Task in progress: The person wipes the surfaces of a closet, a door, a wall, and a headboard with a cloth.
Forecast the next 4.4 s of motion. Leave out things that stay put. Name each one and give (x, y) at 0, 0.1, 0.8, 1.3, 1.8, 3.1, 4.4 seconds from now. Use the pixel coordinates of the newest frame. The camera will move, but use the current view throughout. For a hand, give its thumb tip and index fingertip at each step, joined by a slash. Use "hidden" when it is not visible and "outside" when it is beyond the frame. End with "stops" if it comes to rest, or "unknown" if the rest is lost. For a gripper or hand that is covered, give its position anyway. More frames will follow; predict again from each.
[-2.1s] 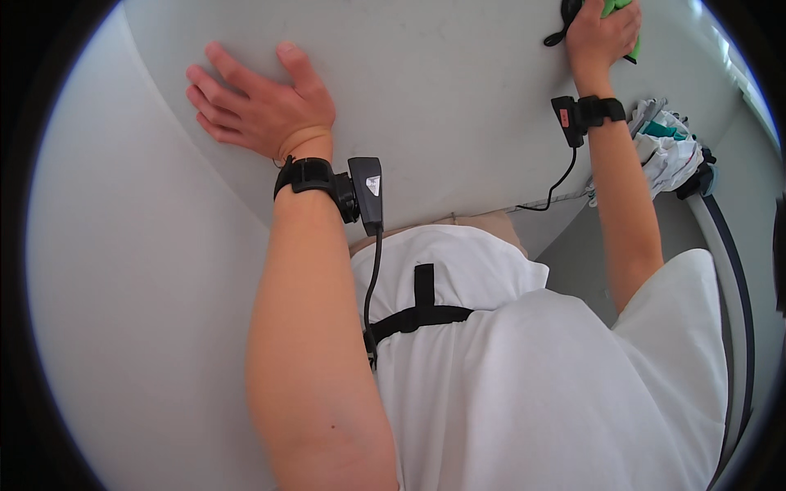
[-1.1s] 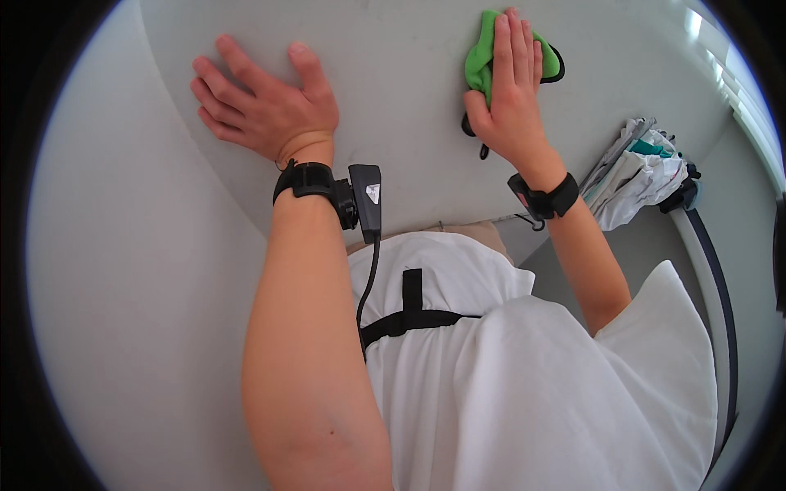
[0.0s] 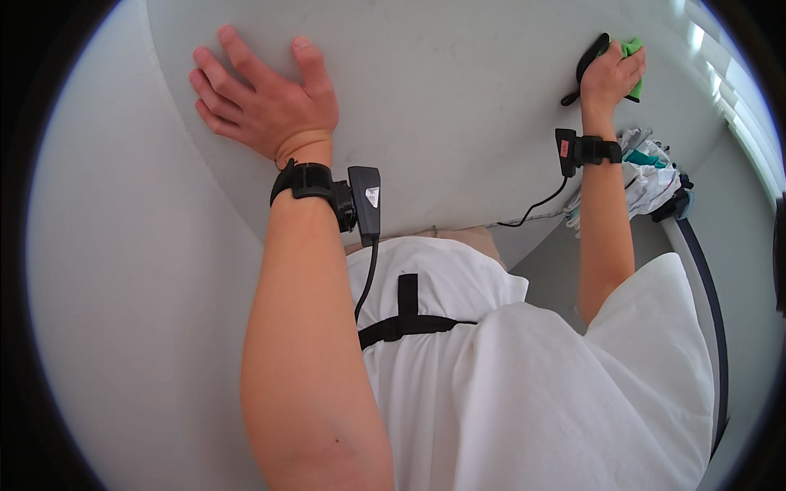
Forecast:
green cleaning cloth with black trim: (618, 69) (612, 66) (570, 63) (582, 50) (540, 80) hidden (554, 163)
left hand: (313, 36)/(233, 28) (314, 35)/(234, 26) (318, 33)/(236, 22) (306, 36)/(227, 28) (313, 36)/(232, 27) (308, 34)/(230, 24) (279, 10)/(204, 11)
right hand: (602, 44)/(631, 44) (594, 37)/(628, 41) (533, 51)/(580, 37) (541, 41)/(579, 15) (512, 75)/(558, 49) outside/(646, 5) (548, 142)/(576, 149)

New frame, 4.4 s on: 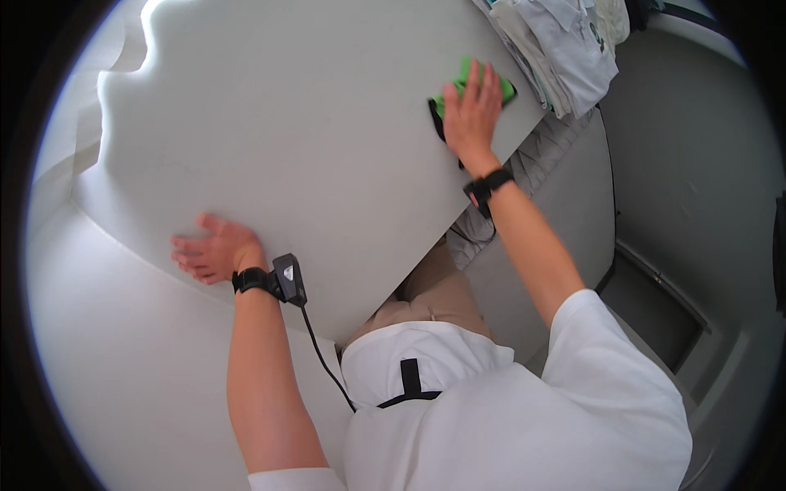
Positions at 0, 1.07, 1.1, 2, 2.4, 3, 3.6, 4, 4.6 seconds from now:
green cleaning cloth with black trim: (472, 96) (450, 185) (454, 192) (537, 240) (596, 202) (617, 40) (673, 38) outside outside
left hand: (199, 215)/(173, 242) (161, 221)/(156, 226) (164, 211)/(164, 212) (582, 43)/(572, 47) (605, 43)/(598, 22) (596, 62)/(589, 9) (615, 28)/outside (590, 12)/outside (604, 97)/(595, 95)
right hand: (444, 89)/(472, 65) (456, 183)/(454, 177) (463, 190)/(458, 187) (556, 226)/(536, 235) (610, 190)/(594, 198) (617, 39)/(612, 11) (675, 36)/(661, 21) unknown

